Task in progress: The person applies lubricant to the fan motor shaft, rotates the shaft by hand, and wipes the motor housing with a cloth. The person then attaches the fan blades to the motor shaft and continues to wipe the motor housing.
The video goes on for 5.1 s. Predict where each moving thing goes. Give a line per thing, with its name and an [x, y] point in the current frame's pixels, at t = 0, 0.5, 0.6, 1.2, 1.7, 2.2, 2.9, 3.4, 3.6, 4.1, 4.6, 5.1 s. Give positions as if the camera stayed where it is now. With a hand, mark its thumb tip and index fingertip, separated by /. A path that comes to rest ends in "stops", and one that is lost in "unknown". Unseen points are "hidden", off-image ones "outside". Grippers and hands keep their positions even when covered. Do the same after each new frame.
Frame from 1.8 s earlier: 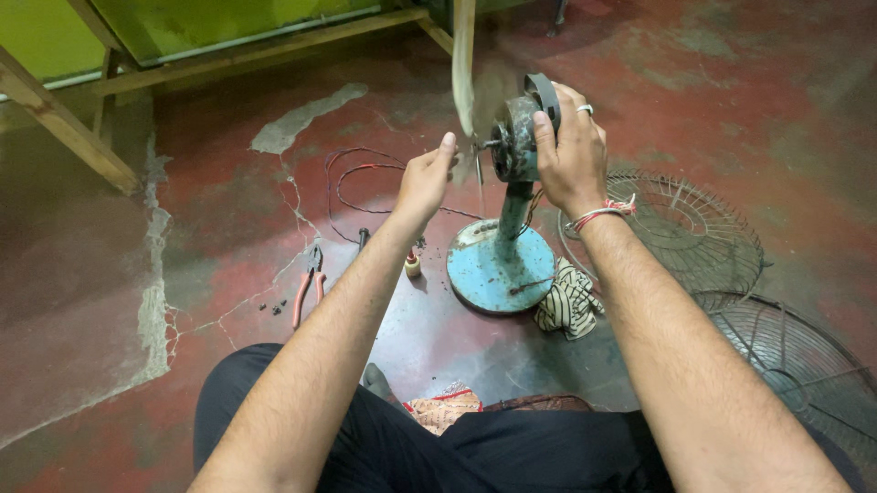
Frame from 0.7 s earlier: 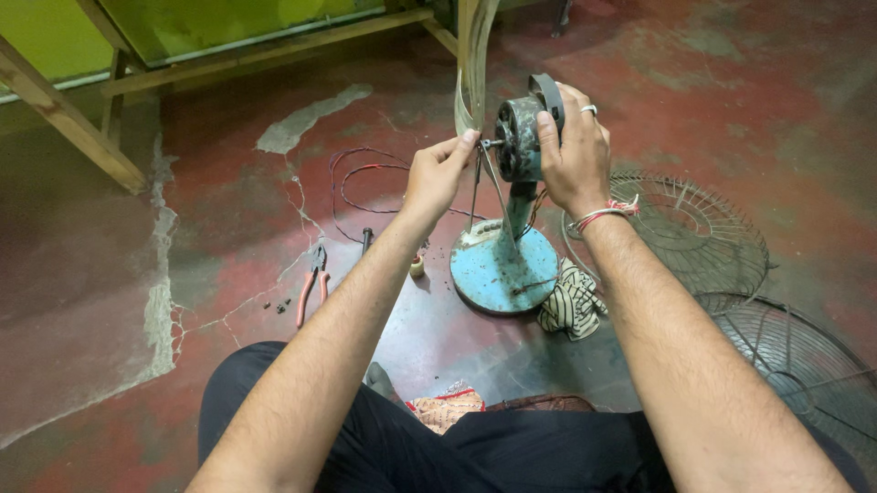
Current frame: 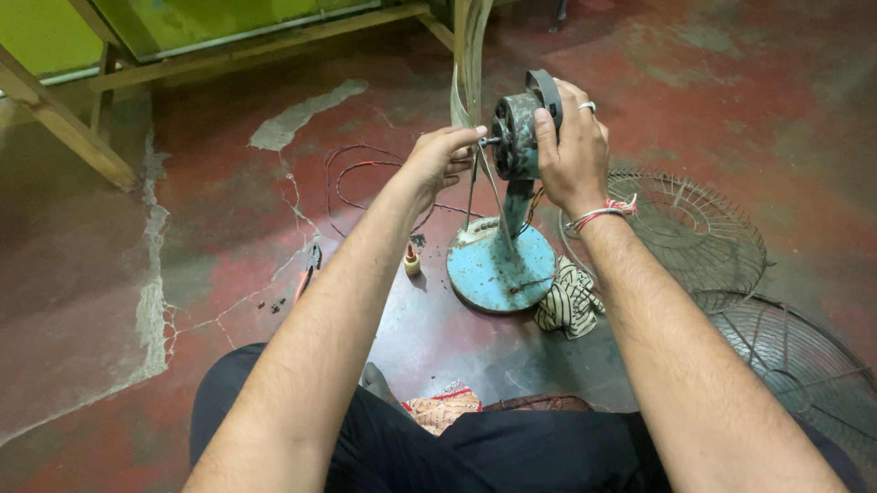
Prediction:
white four-blade fan propeller: [476, 140] [453, 144] [448, 147] [506, 126] [629, 151] [694, 193] [655, 245] [648, 239] stops
blue fan motor with stand: [519, 147] [520, 147] [521, 148] [547, 152] [520, 136] [520, 136] [520, 136] [520, 136] [531, 135] [530, 141] [528, 146] [515, 157]
left hand: [479, 133]/[478, 140] [459, 135]/[453, 143] [453, 136]/[450, 143] [496, 109]/[520, 112] [658, 132]/[569, 118] [648, 226]/[636, 201] [551, 246]/[547, 235] [515, 203]/[497, 205] [522, 186]/[512, 169] [519, 186]/[519, 179] [518, 190]/[514, 176] [508, 194]/[490, 179]
right hand: [542, 111]/[550, 81] [542, 111]/[550, 81] [542, 111]/[548, 82] [554, 174]/[570, 137] [606, 200]/[634, 168] [692, 221]/[698, 221] [658, 257]/[663, 261] [584, 218]/[594, 207] [519, 225]/[531, 200] [510, 228]/[526, 199] [510, 229]/[522, 211] [511, 222]/[511, 206]

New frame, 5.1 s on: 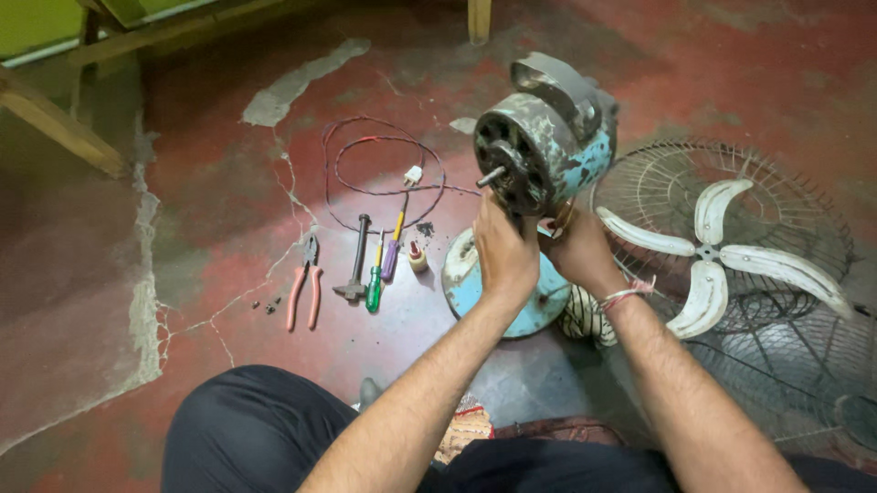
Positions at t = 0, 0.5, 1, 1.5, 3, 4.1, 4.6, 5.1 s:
blue fan motor with stand: [544, 157] [532, 162] [550, 146] [558, 120] [566, 126] [566, 124] [561, 115] [563, 122]
black and white striped cloth: [586, 316] [586, 316] [586, 316] [597, 285] [480, 291] [514, 322] [526, 320] [522, 290]
left hand: [533, 206]/[509, 185] [532, 212]/[533, 201] [538, 201]/[525, 182] [515, 234]/[504, 220] [534, 142]/[506, 92] [537, 139]/[501, 97] [544, 137]/[508, 88] [542, 146]/[500, 101]
right hand: [536, 232]/[536, 211] [520, 242]/[529, 223] [537, 220]/[538, 208] [594, 257]/[604, 241] [541, 188]/[563, 199] [536, 221]/[558, 223] [533, 196]/[560, 185] [569, 172]/[581, 190]

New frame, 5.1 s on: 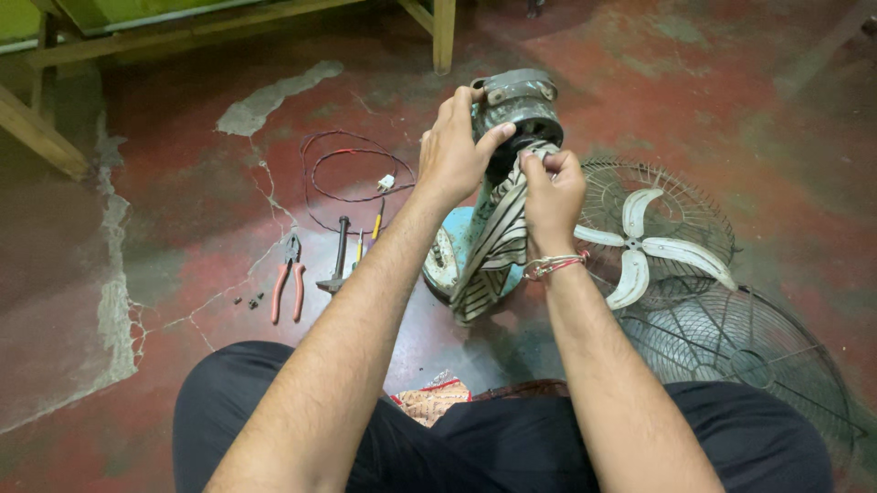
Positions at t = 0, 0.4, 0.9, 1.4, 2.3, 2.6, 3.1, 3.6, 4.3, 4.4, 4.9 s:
blue fan motor with stand: [518, 120] [517, 123] [514, 118] [518, 126] [504, 139] [510, 139] [510, 134] [513, 131] [510, 141] [512, 147] [515, 133]
black and white striped cloth: [496, 236] [492, 251] [505, 259] [504, 272] [525, 201] [525, 211] [549, 170] [529, 208] [508, 123] [515, 125] [595, 224]
left hand: [508, 128]/[476, 95] [506, 127]/[476, 93] [503, 126]/[474, 93] [505, 126]/[477, 93] [502, 122]/[487, 72] [503, 120]/[494, 69] [498, 120]/[494, 72] [505, 119]/[490, 67] [498, 156]/[493, 77] [498, 154]/[493, 75] [428, 209]/[407, 152]
right hand: [526, 152]/[536, 166] [518, 178]/[532, 188] [510, 154]/[530, 151] [527, 177]/[541, 187] [539, 114]/[542, 99] [564, 134]/[570, 126] [559, 151]/[566, 140] [553, 170]/[561, 156] [524, 134]/[509, 121] [522, 140]/[514, 125] [637, 192]/[629, 174]

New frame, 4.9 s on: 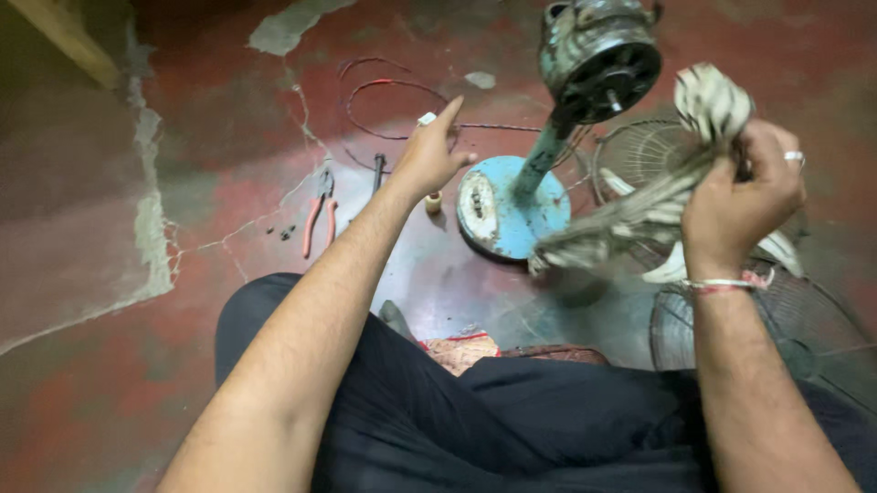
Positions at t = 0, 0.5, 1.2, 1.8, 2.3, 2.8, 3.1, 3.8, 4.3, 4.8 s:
black and white striped cloth: [655, 199] [558, 270] [563, 276] stops
thin metal scraper blade: hidden hidden hidden hidden [503, 187] [578, 121] [655, 54] [638, 45] [634, 44] [629, 48]
left hand: [474, 163]/[458, 96] [394, 220]/[381, 217] [389, 214]/[390, 217] [397, 206]/[391, 202] [476, 213]/[471, 215] [567, 108]/[533, 7] [583, 89]/outside stops
right hand: [730, 166]/[726, 143] [564, 244]/[561, 232] [417, 255]/[413, 229] [433, 249]/[431, 228] [514, 191]/[514, 175] [660, 107]/[663, 69] [668, 69]/[661, 31] [654, 60]/[656, 31] [645, 68]/[646, 39] [639, 72]/[638, 45]

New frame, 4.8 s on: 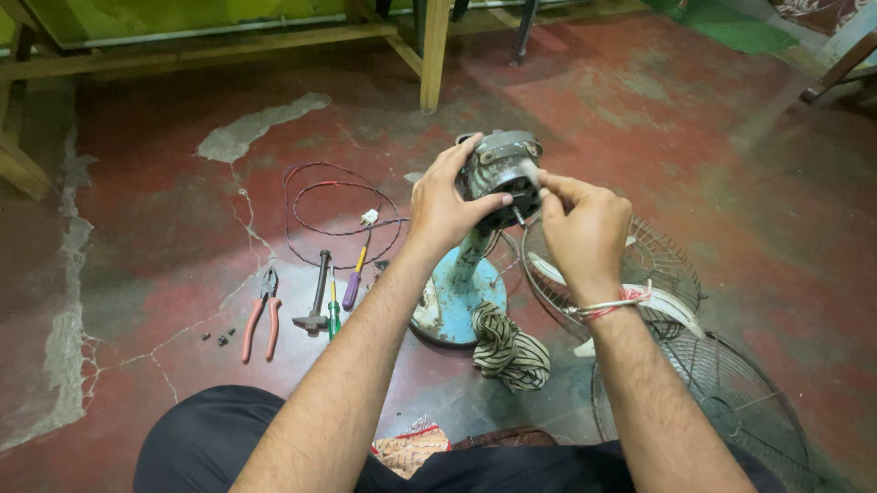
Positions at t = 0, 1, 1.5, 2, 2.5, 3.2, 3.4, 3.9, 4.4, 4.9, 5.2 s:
left hand: [507, 201]/[478, 133] [503, 203]/[474, 135] [501, 203]/[478, 134] [498, 206]/[481, 135] [491, 199]/[476, 134] [512, 208]/[459, 132] stops
right hand: [542, 191]/[538, 172] [551, 183]/[534, 169] [552, 185]/[531, 169] [563, 182]/[534, 167] [558, 180]/[534, 164] [554, 180]/[526, 170] [546, 177]/[521, 171] [546, 173]/[517, 167] [536, 181]/[505, 165] [519, 161]/[497, 158] [513, 160]/[487, 156]

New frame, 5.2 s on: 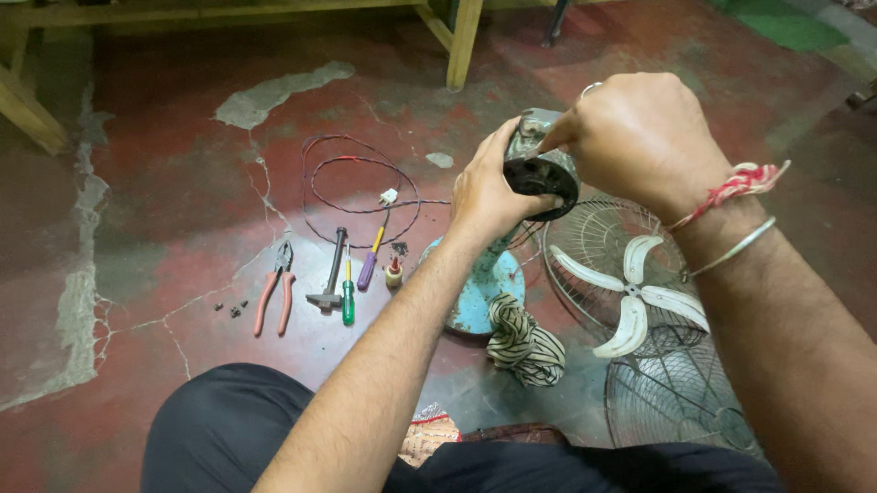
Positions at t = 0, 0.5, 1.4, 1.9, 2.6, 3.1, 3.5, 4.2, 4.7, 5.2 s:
right hand: [573, 148]/[543, 142] [565, 148]/[548, 142] [570, 147]/[544, 144] [571, 143]/[539, 142] [568, 145]/[539, 142] [569, 141]/[547, 136] [569, 143]/[553, 138] [571, 145]/[544, 140] [588, 148]/[562, 139] [612, 163]/[585, 152]

